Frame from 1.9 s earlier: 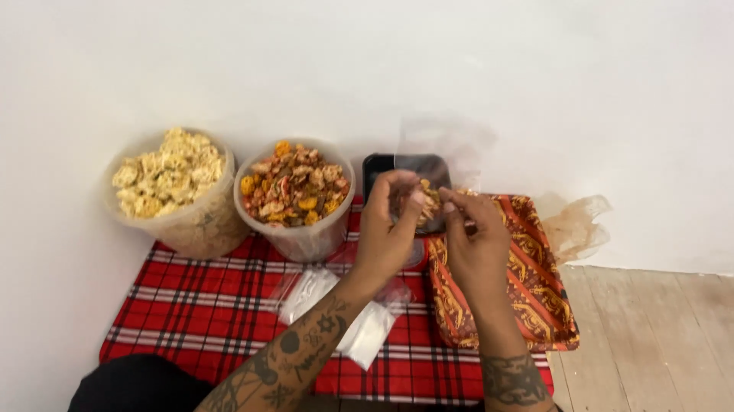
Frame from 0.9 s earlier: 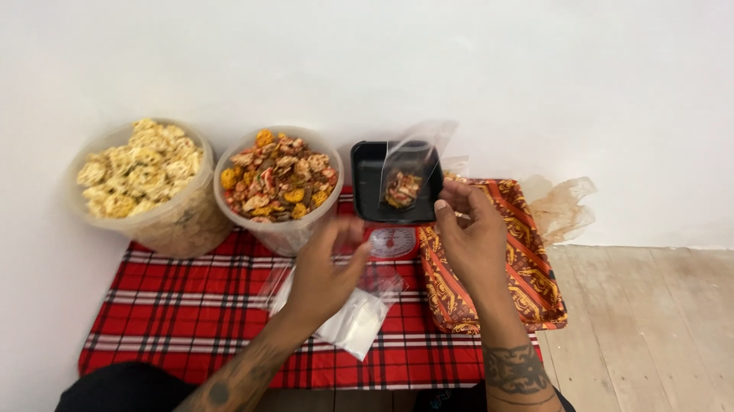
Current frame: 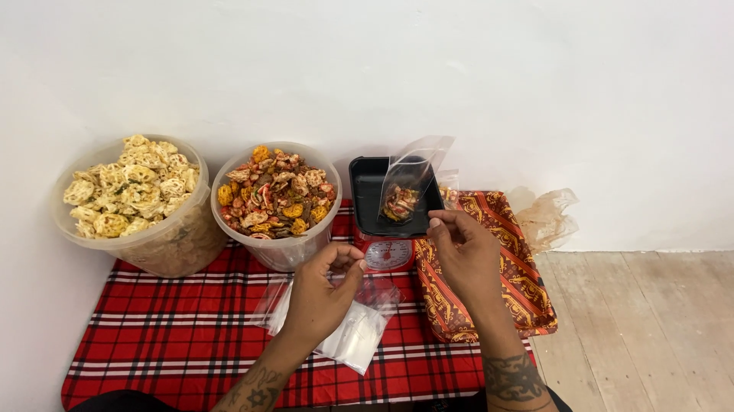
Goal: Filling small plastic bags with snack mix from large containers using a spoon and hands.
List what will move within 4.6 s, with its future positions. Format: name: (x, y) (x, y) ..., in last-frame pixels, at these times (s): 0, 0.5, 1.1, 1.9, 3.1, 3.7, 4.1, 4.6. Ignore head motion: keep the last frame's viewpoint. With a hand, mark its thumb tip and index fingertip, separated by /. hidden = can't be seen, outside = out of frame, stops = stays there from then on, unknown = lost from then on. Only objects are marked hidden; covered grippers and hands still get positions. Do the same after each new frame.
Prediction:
small clear zip bag with snack mix: (406, 187) (406, 187) (406, 187) (418, 197) (318, 299) (348, 316) (353, 308) (346, 321)
left hand: (362, 268)/(364, 262) (363, 272)/(365, 264) (381, 232)/(380, 215) (386, 204)/(388, 209) (317, 343)/(284, 269) (338, 368)/(329, 303) (330, 362)/(331, 306) (289, 318)/(300, 276)
right hand: (433, 227)/(430, 217) (431, 229)/(429, 218) (442, 220)/(452, 192) (461, 210)/(465, 185) (335, 362)/(323, 275) (326, 337)/(330, 265) (348, 303)/(353, 260) (330, 339)/(323, 276)

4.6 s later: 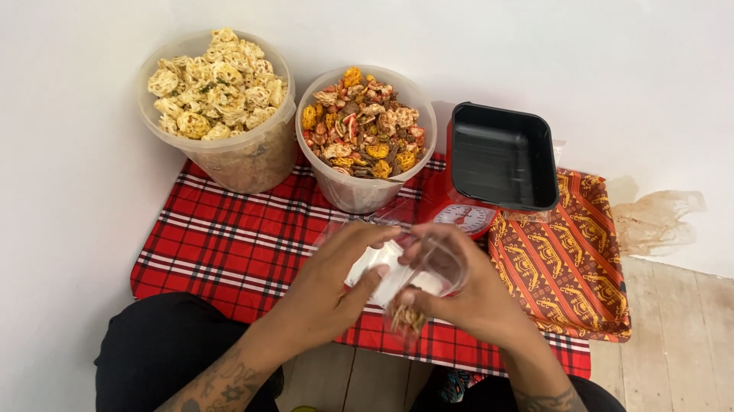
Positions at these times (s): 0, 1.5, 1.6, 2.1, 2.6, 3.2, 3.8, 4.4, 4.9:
small clear zip bag with snack mix: (420, 286) (443, 329) (443, 331) (427, 311) (416, 273) (418, 270) (393, 277) (323, 226) (296, 202)
left hand: (380, 272)/(399, 230) (373, 275)/(398, 272) (377, 275)/(400, 282) (402, 296)/(391, 226) (396, 312)/(398, 267) (400, 331)/(390, 270) (409, 307)/(401, 284) (334, 248)/(340, 190) (302, 232)/(294, 184)
right hand: (408, 302)/(412, 235) (418, 326)/(389, 274) (423, 333)/(390, 287) (414, 289)/(398, 255) (439, 279)/(433, 205) (451, 239)/(445, 222) (417, 262)/(411, 248) (412, 247)/(419, 209) (394, 180)/(393, 173)

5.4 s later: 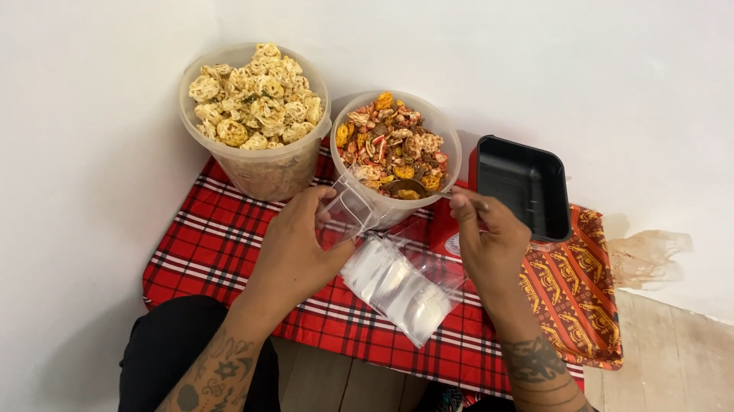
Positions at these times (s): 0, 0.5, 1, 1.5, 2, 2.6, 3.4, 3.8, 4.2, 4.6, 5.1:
small clear zip bag with snack mix: (342, 217) (343, 217) (336, 240) (336, 246) (347, 216) (366, 234) (407, 269) (408, 264) (421, 246) (416, 242) (405, 234)
metal spoon: (442, 195) (462, 188) (457, 189) (448, 191) (467, 186) (471, 220) (433, 264) (423, 258) (459, 232) (464, 233) (438, 235)
left hand: (348, 245)/(333, 195) (356, 242)/(330, 205) (337, 190)/(355, 215) (350, 197)/(353, 216) (370, 241)/(333, 203) (376, 262)/(355, 217) (420, 291)/(422, 259) (419, 296)/(414, 242) (355, 210)/(376, 212) (356, 216)/(365, 213) (350, 212)/(357, 212)
right hand: (453, 193)/(451, 194) (483, 179)/(476, 176) (478, 180)/(469, 180) (468, 185)/(459, 184) (505, 179)/(495, 174) (511, 205)/(502, 202) (455, 266)/(452, 255) (446, 255)/(438, 252) (504, 231)/(501, 228) (506, 234)/(502, 227) (477, 247)/(470, 235)

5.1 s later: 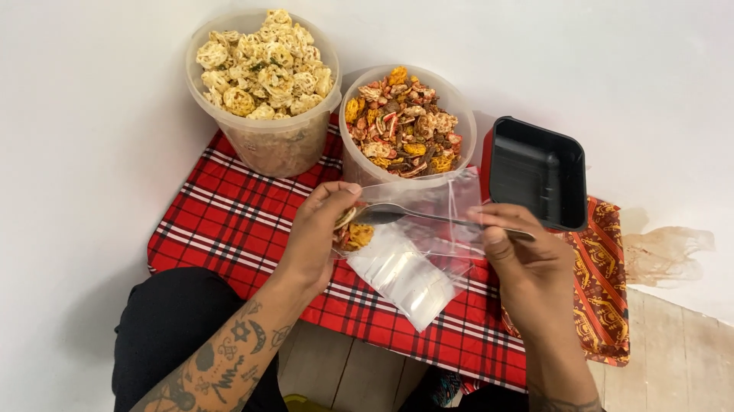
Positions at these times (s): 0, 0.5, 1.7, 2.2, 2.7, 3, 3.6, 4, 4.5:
small clear zip bag with snack mix: (407, 217) (387, 192) (356, 163) (358, 163) (371, 177) (383, 188) (388, 193) (394, 207) (417, 224)
metal spoon: (442, 219) (485, 199) (447, 177) (456, 167) (542, 174) (548, 204) (560, 210) (530, 222) (468, 222)
left hand: (350, 191)/(358, 192) (319, 166)/(332, 179) (273, 143)/(277, 152) (279, 142)/(282, 152) (300, 156)/(305, 163) (315, 165)/(318, 169) (319, 167)/(322, 169) (329, 180)/(335, 182) (347, 194)/(363, 210)
right hand: (483, 234)/(476, 220) (536, 217)/(526, 202) (455, 180)/(445, 166) (487, 169)/(474, 161) (593, 178)/(577, 167) (607, 204)/(586, 196) (626, 209)/(603, 201) (595, 220)/(570, 212) (503, 237)/(504, 220)

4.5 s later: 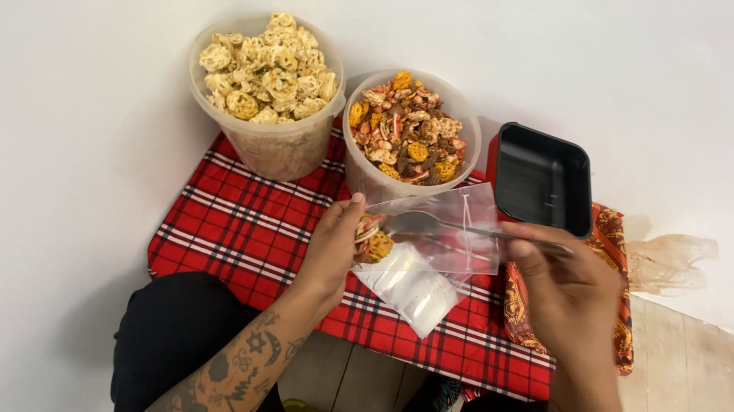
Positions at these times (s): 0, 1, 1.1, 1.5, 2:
small clear zip bag with snack mix: (424, 231) (426, 234) (427, 233) (436, 253) (431, 245)
metal spoon: (476, 231) (467, 241) (499, 238) (486, 249) (475, 242)
right hand: (512, 247)/(512, 230) (504, 262)/(499, 251) (539, 255)/(541, 244) (525, 256)/(525, 251) (508, 253)/(506, 246)

